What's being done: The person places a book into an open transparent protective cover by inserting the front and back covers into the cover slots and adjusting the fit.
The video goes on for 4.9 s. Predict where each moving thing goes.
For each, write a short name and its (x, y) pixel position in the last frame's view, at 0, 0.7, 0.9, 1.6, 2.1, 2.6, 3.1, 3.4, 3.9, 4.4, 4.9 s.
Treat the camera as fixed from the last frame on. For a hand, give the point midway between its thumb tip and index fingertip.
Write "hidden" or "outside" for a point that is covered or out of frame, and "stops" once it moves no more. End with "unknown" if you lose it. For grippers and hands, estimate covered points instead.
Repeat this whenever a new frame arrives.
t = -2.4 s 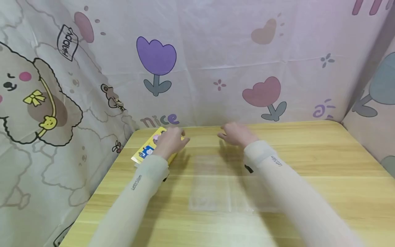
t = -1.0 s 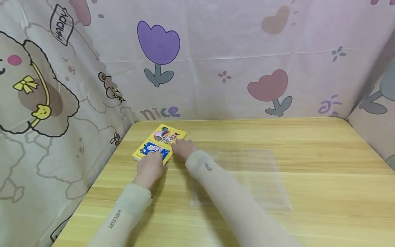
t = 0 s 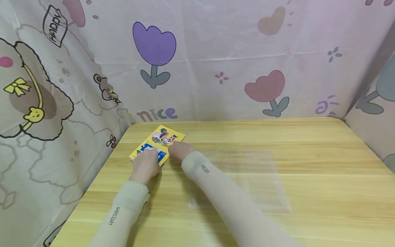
yellow paperback book: (157, 145) (158, 145) (157, 145) (156, 146) (156, 147) (153, 148) (153, 153) (153, 155) (151, 157) (149, 159) (148, 165)
left hand: (153, 164) (151, 164) (149, 165) (140, 165) (134, 163) (127, 162) (123, 164) (123, 168) (128, 168) stops
right hand: (168, 156) (168, 155) (168, 156) (165, 160) (163, 164) (157, 169) (148, 177) (146, 180) (165, 156) (162, 160) (156, 170)

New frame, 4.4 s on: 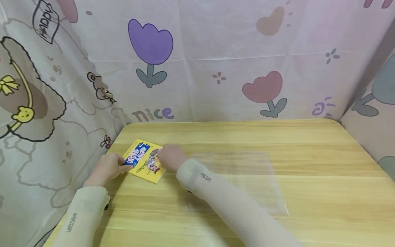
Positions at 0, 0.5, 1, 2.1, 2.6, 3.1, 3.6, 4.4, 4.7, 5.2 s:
yellow paperback book: (145, 161) (144, 166) (143, 171) (146, 170) (145, 171) (145, 169) (144, 166) (145, 162) (150, 160) (163, 160)
left hand: (123, 169) (125, 167) (127, 163) (128, 164) (128, 162) (122, 155) (120, 150) (119, 145) (122, 141) (134, 138)
right hand: (158, 161) (152, 171) (150, 182) (155, 180) (155, 180) (157, 181) (160, 180) (162, 173) (167, 172) (179, 174)

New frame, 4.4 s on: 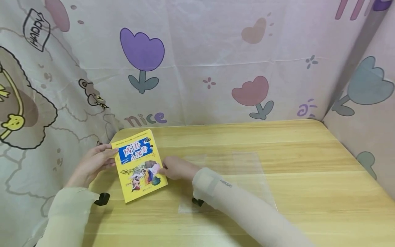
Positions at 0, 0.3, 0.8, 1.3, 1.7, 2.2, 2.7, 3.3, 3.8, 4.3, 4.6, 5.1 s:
yellow paperback book: (139, 165) (144, 164) (156, 163) (177, 163) (194, 163) (214, 163) (236, 168) (246, 175) (246, 178) stops
left hand: (112, 150) (115, 146) (127, 142) (149, 141) (166, 140) (187, 139) (209, 146) (219, 155) (220, 159) stops
right hand: (156, 175) (160, 175) (173, 176) (193, 178) (211, 179) (231, 178) (252, 183) (261, 189) (262, 193) (266, 194) stops

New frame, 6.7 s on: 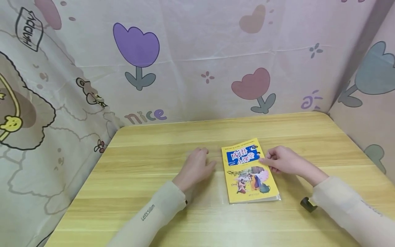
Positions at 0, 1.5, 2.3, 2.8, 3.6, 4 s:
left hand: (208, 158) (199, 174) (206, 170) (204, 171) (202, 168) (199, 167)
right hand: (261, 165) (260, 164) (252, 149) (240, 144) (221, 148) (213, 158)

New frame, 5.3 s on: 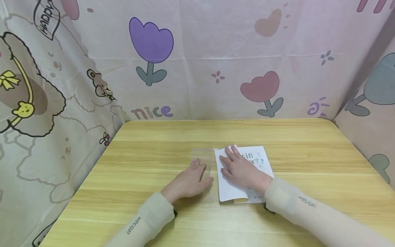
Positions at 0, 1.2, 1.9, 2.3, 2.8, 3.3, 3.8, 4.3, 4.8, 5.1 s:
yellow paperback book: (244, 174) (242, 174) (239, 173) (238, 173) (237, 173) (237, 173) (234, 173) (232, 173) stops
right hand: (217, 164) (211, 161) (217, 159) (228, 167) (226, 168) (224, 169) (220, 170) (217, 170) (214, 172) (213, 173)

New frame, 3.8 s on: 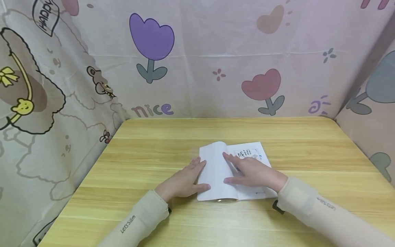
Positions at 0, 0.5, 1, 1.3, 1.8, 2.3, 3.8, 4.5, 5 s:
right hand: (221, 168) (218, 169) (215, 170) (214, 171) (214, 172) (221, 173) (252, 154) stops

